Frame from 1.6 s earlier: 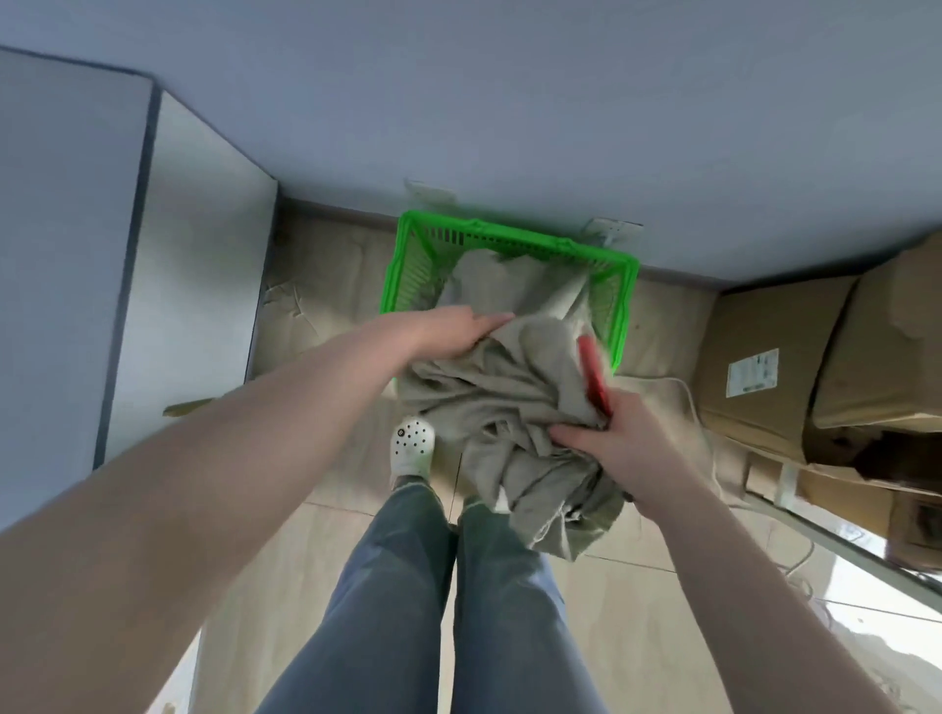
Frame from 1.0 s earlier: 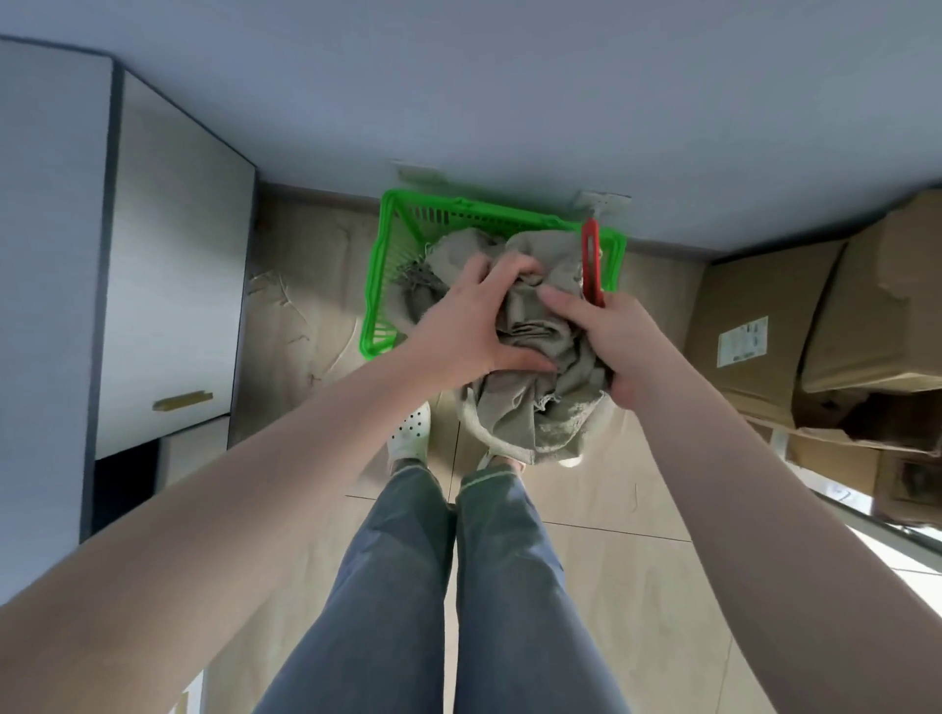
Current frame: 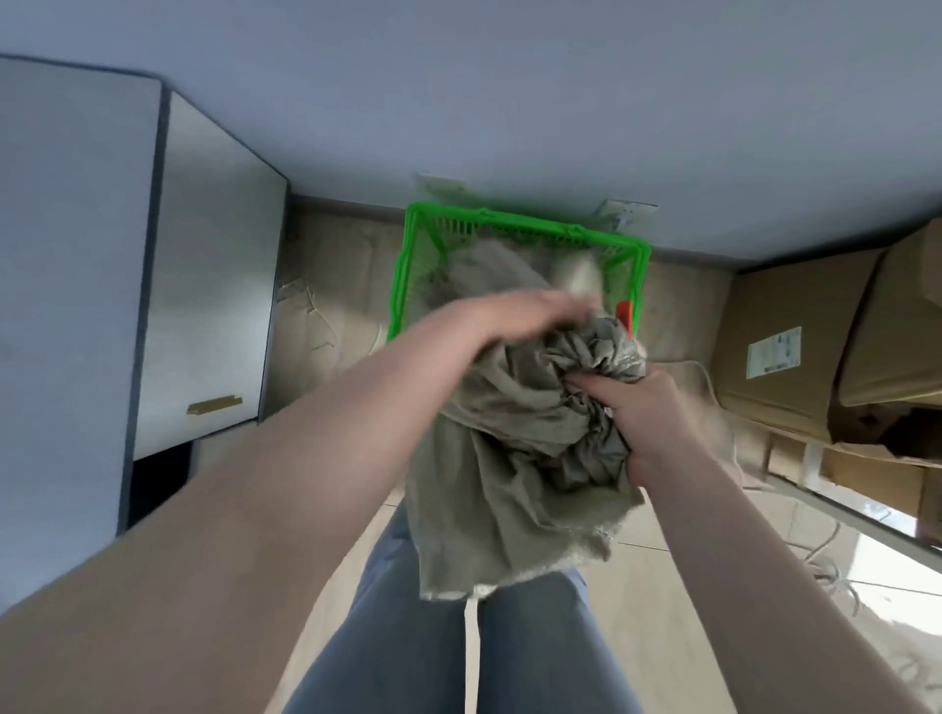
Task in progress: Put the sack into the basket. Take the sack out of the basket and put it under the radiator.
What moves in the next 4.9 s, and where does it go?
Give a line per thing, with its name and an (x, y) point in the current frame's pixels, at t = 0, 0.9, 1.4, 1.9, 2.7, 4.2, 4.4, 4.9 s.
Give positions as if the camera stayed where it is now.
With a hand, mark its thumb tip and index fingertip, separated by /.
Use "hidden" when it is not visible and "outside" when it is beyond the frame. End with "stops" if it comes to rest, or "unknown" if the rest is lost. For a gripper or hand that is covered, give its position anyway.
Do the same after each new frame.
grey-green woven sack: (523, 415) (539, 350) (551, 322) (567, 335) (555, 327) (547, 242) (532, 258) (539, 218)
red utility knife: (624, 324) (655, 280) (626, 273) (697, 239) (670, 227) (744, 107) (713, 136) (797, 28)
left hand: (590, 295)/(571, 297) (457, 387)/(461, 395) (551, 298)/(565, 270) (501, 256)/(508, 264) (458, 216)/(462, 243) (523, 210)/(537, 159) (511, 251)/(489, 149) (469, 287)/(452, 171)
right hand: (564, 380)/(569, 349) (595, 329)/(614, 282) (541, 324)/(563, 301) (611, 325)/(615, 287) (583, 313)/(599, 262) (620, 226)/(684, 164) (594, 242)/(665, 197) (623, 180)/(728, 107)

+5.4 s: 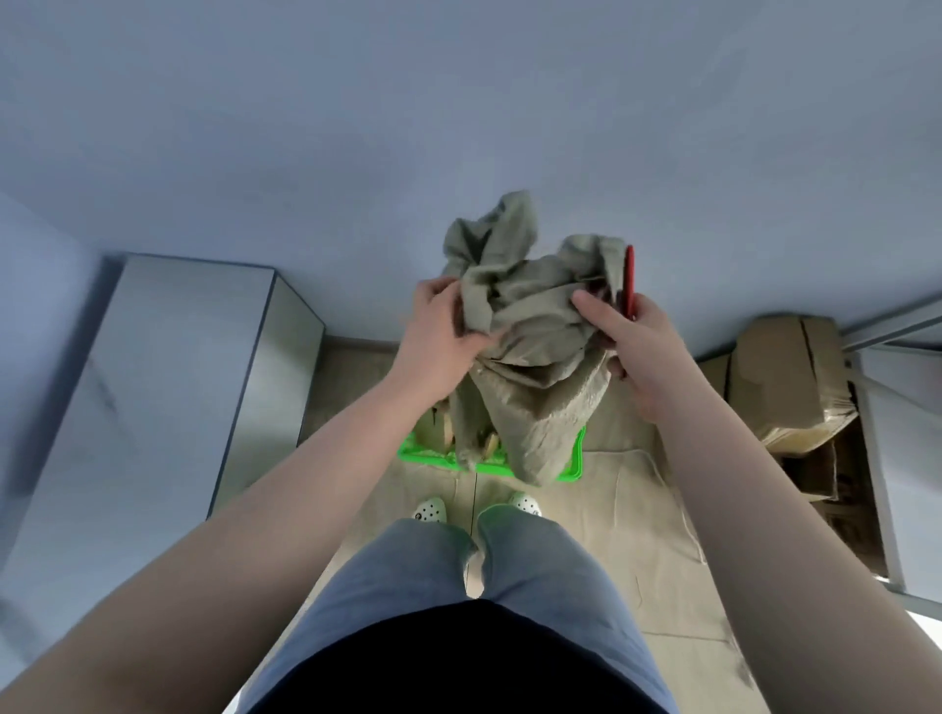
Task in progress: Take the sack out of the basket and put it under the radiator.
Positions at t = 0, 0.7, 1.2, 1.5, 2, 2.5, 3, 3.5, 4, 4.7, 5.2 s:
grey-green woven sack: (530, 331) (509, 307) (516, 381) (501, 394) (491, 306) (458, 274) (469, 344) (492, 311) (510, 287) (447, 254) (424, 305)
red utility knife: (629, 287) (711, 205) (566, 181) (618, 190) (778, 110) (863, 48) (600, 62) (659, 173) (699, 248) (611, 195) (507, 134)
left hand: (509, 329)/(479, 290) (420, 163)/(428, 199) (437, 149)/(499, 212) (465, 189)/(462, 194) (363, 81)/(362, 96) (381, 61)/(402, 97) (346, 75)/(344, 115) unknown
right hand: (576, 300)/(584, 307) (589, 264)/(678, 130) (511, 266)/(510, 209) (547, 229)/(552, 215) (651, 195)/(665, 146) (749, 89)/(797, 52) (538, 153)/(552, 168) unknown

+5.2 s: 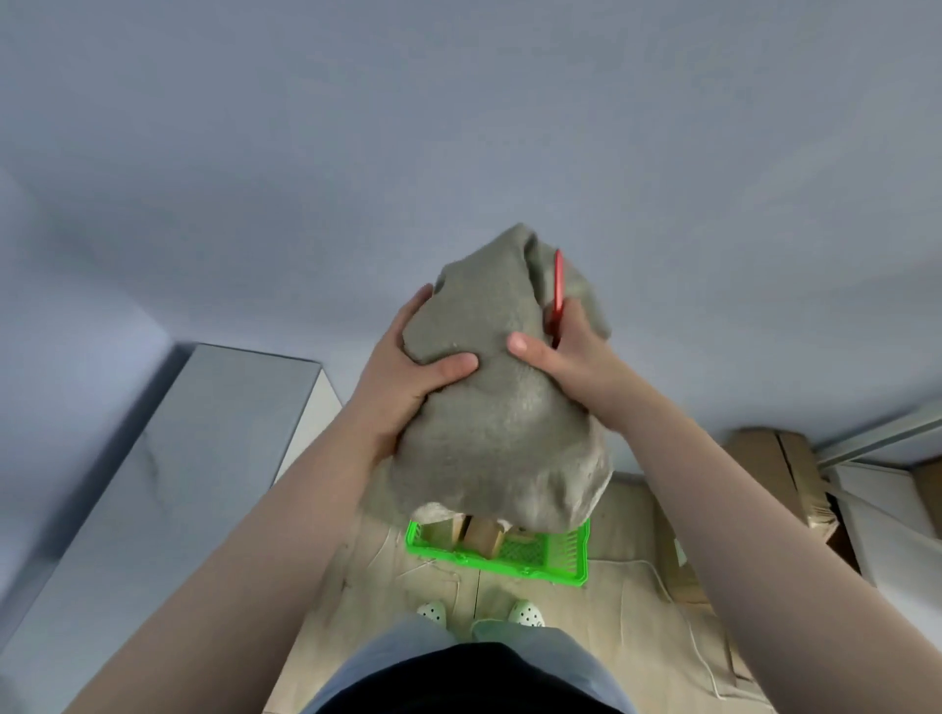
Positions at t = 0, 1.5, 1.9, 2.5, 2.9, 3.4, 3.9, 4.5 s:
grey-green woven sack: (497, 390) (468, 287) (483, 324) (513, 350) (468, 339) (467, 490) outside hidden
red utility knife: (558, 294) (674, 368) (585, 286) (578, 320) (573, 341) (554, 425) outside hidden
left hand: (487, 363)/(440, 295) (415, 299)/(459, 318) (452, 301)/(426, 313) (430, 299)/(479, 328) (418, 297)/(415, 312) (392, 507)/(424, 476) outside unknown
right hand: (492, 339)/(529, 305) (650, 320)/(645, 355) (561, 271)/(514, 291) (538, 341)/(533, 326) (506, 326)/(507, 354) (495, 474)/(478, 463) outside unknown

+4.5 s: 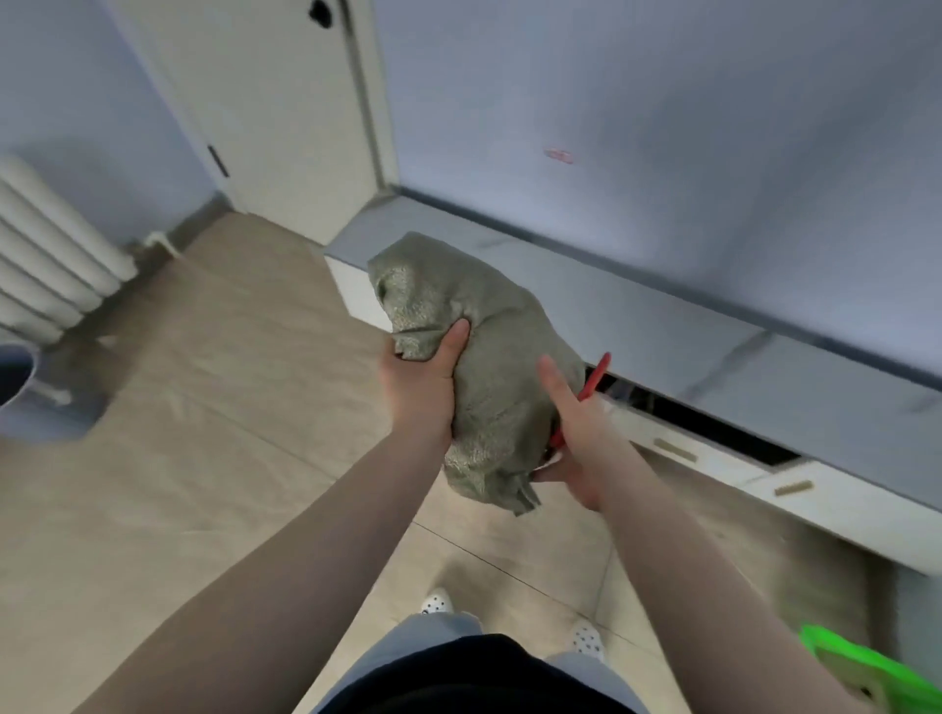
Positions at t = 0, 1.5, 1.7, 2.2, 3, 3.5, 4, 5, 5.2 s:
grey-green woven sack: (483, 361) outside outside outside (111, 241) (159, 283) (148, 282) stops
red utility knife: (584, 393) (59, 164) (50, 142) (37, 95) (150, 215) (189, 264) (177, 276) (161, 262) (161, 262)
left hand: (471, 321)/(439, 321) outside outside outside (86, 233)/(103, 250) (129, 280)/(145, 306) (138, 280)/(129, 300) stops
right hand: (541, 349)/(546, 387) outside/(45, 187) outside/(44, 168) outside/(22, 117) (115, 225)/(157, 232) (160, 275)/(188, 279) (150, 285)/(173, 286) (131, 272)/(159, 275) (133, 274)/(162, 275)

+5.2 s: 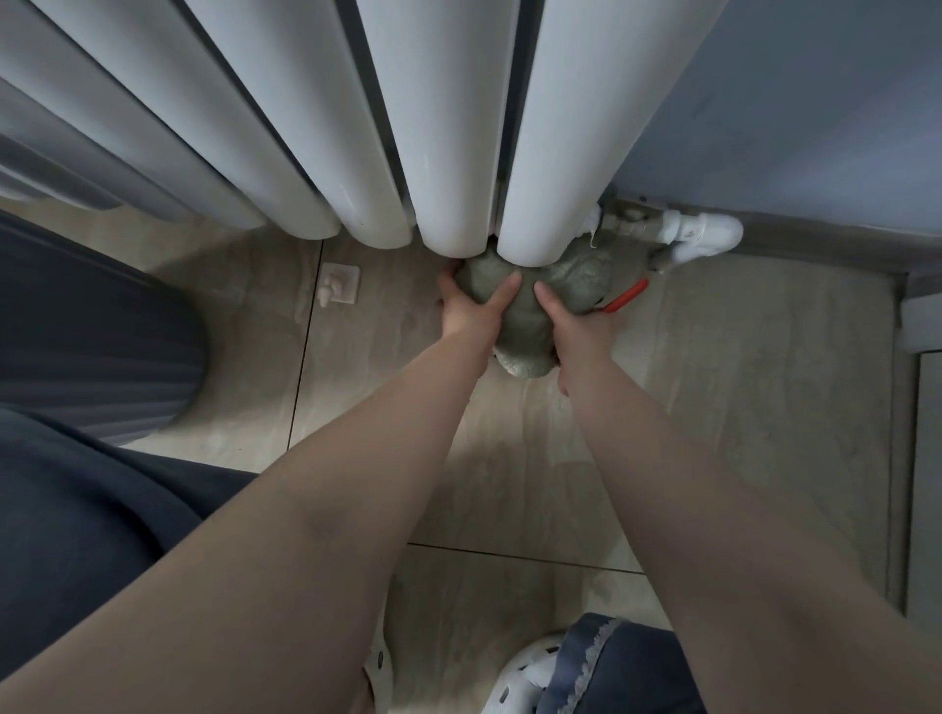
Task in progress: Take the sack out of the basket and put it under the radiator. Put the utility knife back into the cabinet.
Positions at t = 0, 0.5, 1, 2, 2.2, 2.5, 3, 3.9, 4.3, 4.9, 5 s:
grey-green woven sack: (530, 302) (531, 302) (554, 312) (554, 312) (554, 312) (554, 312) hidden hidden hidden hidden hidden
red utility knife: (618, 302) (618, 309) (654, 313) hidden hidden hidden hidden hidden hidden hidden hidden
left hand: (525, 273)/(463, 262) (530, 290)/(463, 264) (529, 292)/(437, 327) unknown
right hand: (533, 275)/(579, 297) (533, 298)/(583, 308) (633, 322)/(637, 338) unknown

